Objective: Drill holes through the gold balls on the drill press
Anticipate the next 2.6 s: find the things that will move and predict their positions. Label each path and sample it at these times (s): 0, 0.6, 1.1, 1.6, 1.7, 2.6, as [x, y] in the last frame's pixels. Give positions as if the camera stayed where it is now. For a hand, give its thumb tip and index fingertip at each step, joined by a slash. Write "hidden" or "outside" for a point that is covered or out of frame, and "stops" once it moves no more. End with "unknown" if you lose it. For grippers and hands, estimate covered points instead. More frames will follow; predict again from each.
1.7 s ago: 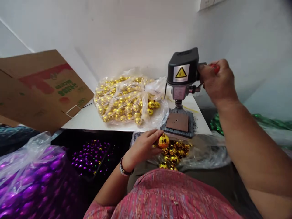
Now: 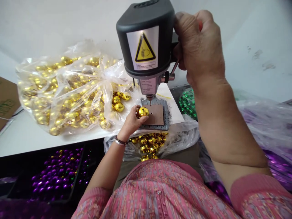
shiny gold ball: [143, 113] [150, 110] [152, 110] stops
drill press lever with red knob: [195, 29] [196, 29] [199, 35] [185, 94] [186, 95] [182, 103]
left hand: [147, 116]/[141, 107] [152, 115]/[148, 105] [154, 116]/[151, 104] [154, 117]/[152, 105] stops
right hand: [176, 12]/[189, 31] [179, 7]/[193, 30] [178, 21]/[189, 36] [172, 91]/[173, 95] [171, 91]/[172, 96] [171, 104]/[171, 102]

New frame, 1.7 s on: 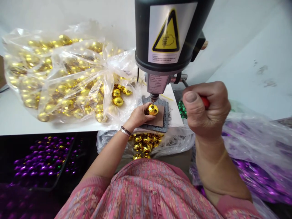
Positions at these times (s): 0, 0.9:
drill press lever with red knob: [202, 101] [192, 109]
right hand: [184, 94]/[184, 100] [178, 107]/[179, 106]

